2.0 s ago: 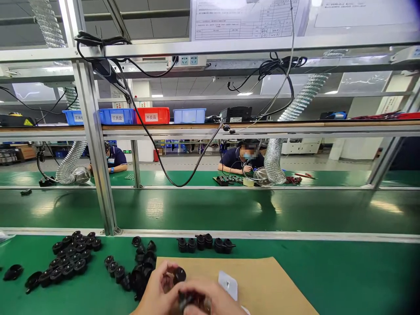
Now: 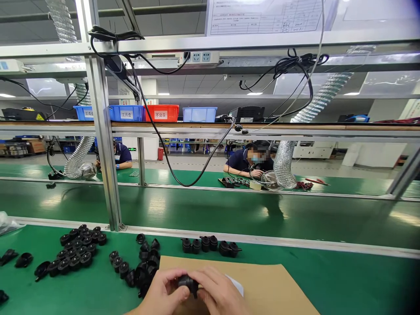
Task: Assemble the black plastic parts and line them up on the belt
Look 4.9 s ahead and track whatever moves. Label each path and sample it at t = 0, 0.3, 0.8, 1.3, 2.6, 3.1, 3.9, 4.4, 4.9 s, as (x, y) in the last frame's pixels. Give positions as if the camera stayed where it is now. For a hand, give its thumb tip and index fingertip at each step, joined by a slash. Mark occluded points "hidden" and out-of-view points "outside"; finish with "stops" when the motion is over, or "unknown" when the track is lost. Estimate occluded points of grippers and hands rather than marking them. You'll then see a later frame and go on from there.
black plastic cylinder housing: (184, 282) (185, 287) (186, 285) (185, 276) hidden hidden (194, 248) stops
black plastic flanged cap: (194, 286) (195, 287) (196, 289) (196, 278) hidden hidden (194, 242) stops
black plastic flanged cap: (156, 244) (156, 244) (156, 244) (156, 244) hidden hidden (210, 263) (203, 280) (197, 282)
left hand: (190, 290)/(192, 274) (192, 299)/(191, 276) (191, 297)/(193, 275) (185, 282)/(186, 258) (145, 266)/(159, 259) (118, 273)/(118, 256) (193, 291)/(190, 278) (198, 302)/(193, 276) (196, 294)/(198, 276)
right hand: (203, 291)/(186, 277) (194, 287)/(196, 290) (198, 278)/(197, 290) (194, 285)/(190, 275) (184, 251)/(179, 244) (155, 251)/(156, 244) (209, 267)/(205, 257) (199, 292)/(197, 280) (200, 292)/(191, 274)

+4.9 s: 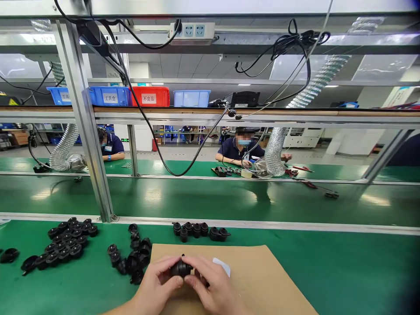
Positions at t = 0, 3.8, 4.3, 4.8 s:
right hand: (189, 276)/(180, 261) (202, 230)/(205, 223) (206, 224)/(208, 223) (183, 265)/(183, 266)

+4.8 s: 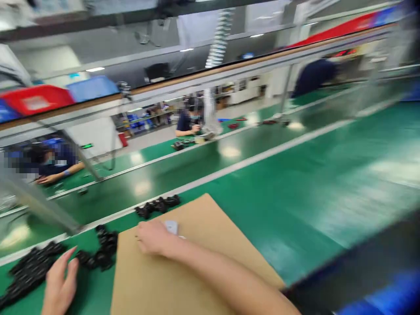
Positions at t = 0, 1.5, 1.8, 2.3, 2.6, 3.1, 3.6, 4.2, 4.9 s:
black plastic flanged cap: hidden hidden (131, 232) (129, 237) (128, 239) (128, 241) (128, 242) (126, 243) (126, 240)
left hand: (75, 260)/(77, 253) (132, 255)/(127, 244) (130, 244)/(131, 234) (131, 246)/(131, 234) (130, 246)/(130, 233) (130, 248)/(129, 234) (129, 249)/(128, 236) (129, 251)/(129, 237) (129, 252)/(123, 234)

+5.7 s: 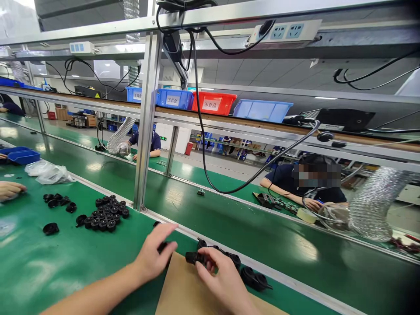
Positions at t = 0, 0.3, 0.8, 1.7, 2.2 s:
black plastic cylinder housing: (145, 253) (145, 253) (145, 253) (172, 244) (181, 257)
black plastic flanged cap: (158, 226) (158, 226) (158, 226) (202, 241) (195, 256)
left hand: (171, 243)/(176, 227) (146, 219)/(155, 213) (132, 257)/(142, 244) (175, 256)/(169, 245) (186, 266)/(186, 250)
right hand: (198, 262)/(196, 257) (194, 253)/(190, 249) (159, 222)/(164, 224) (206, 238)/(204, 239) (196, 263)/(192, 254)

